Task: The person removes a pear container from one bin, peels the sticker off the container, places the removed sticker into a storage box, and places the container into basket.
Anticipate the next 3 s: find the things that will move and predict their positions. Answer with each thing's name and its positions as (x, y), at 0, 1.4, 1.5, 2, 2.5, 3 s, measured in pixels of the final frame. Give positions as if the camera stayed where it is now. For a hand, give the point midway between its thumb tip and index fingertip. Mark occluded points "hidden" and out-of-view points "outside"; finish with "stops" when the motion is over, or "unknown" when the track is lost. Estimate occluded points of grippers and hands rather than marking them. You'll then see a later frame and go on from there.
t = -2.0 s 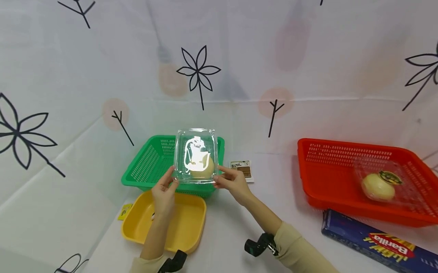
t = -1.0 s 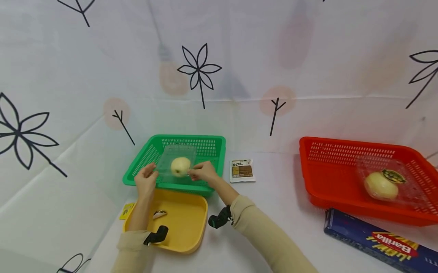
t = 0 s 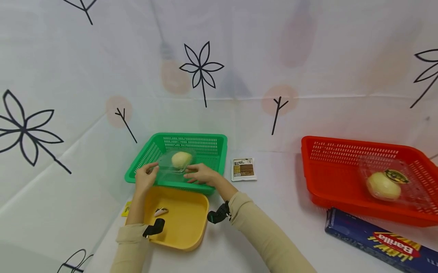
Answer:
left hand: (163, 166) (165, 164) (164, 163) (187, 160) (222, 161) (253, 165)
right hand: (190, 171) (201, 162) (205, 163) (232, 168) (265, 175) (310, 177)

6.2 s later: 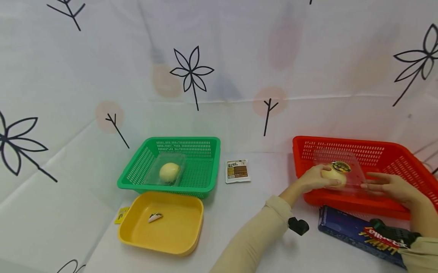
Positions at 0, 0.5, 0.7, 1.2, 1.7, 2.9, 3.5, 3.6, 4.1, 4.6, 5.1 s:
clear plastic pear container: (339, 171) (342, 166) (343, 164) (349, 161) (351, 162) (321, 170) (298, 175) (292, 178) (274, 183) (268, 193) (263, 204)
round black and yellow sticker: (341, 167) (342, 161) (343, 159) (350, 154) (351, 155) (321, 164) (299, 171) (292, 173) (274, 179) (267, 190) (264, 200)
left hand: (343, 176) (337, 171) (335, 170) (336, 168) (329, 167) (302, 178) (282, 186) (276, 188) (259, 195) (253, 205) (248, 216)

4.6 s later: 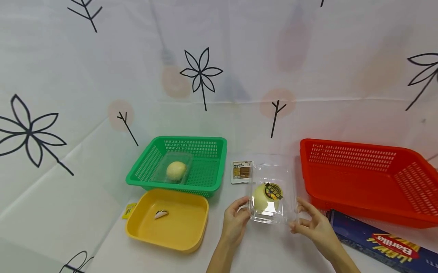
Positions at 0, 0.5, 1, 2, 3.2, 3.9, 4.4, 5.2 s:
clear plastic pear container: (273, 194) (268, 206) (264, 211) stops
round black and yellow sticker: (273, 191) (269, 201) (266, 205) stops
left hand: (258, 206) (253, 217) (250, 218) (267, 191) (269, 200) stops
right hand: (300, 212) (294, 222) (294, 224) (289, 203) stops

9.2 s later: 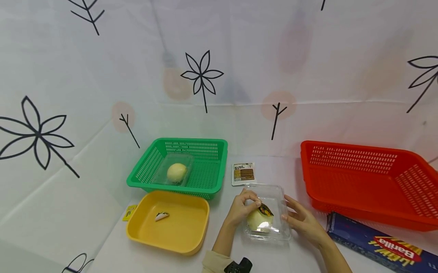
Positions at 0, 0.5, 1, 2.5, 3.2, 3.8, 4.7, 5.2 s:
round black and yellow sticker: (266, 209) (264, 210) (263, 209) (261, 208) (259, 207) (257, 205) (252, 201) (258, 202)
left hand: (267, 204) (266, 204) (264, 205) (262, 203) (261, 203) (260, 202) (255, 197) (259, 201)

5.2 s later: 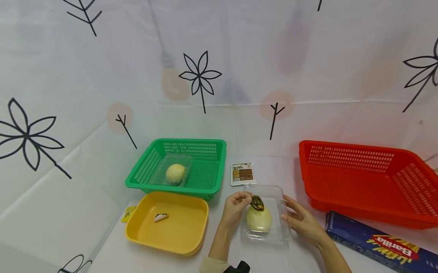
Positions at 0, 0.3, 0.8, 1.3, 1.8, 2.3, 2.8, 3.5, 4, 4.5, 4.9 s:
round black and yellow sticker: (257, 202) (251, 201) (205, 204) (186, 215) (188, 221) stops
left hand: (258, 201) (251, 200) (205, 203) (187, 212) (187, 217) (187, 217) (187, 213) (222, 206) (248, 209) (256, 212) (255, 213)

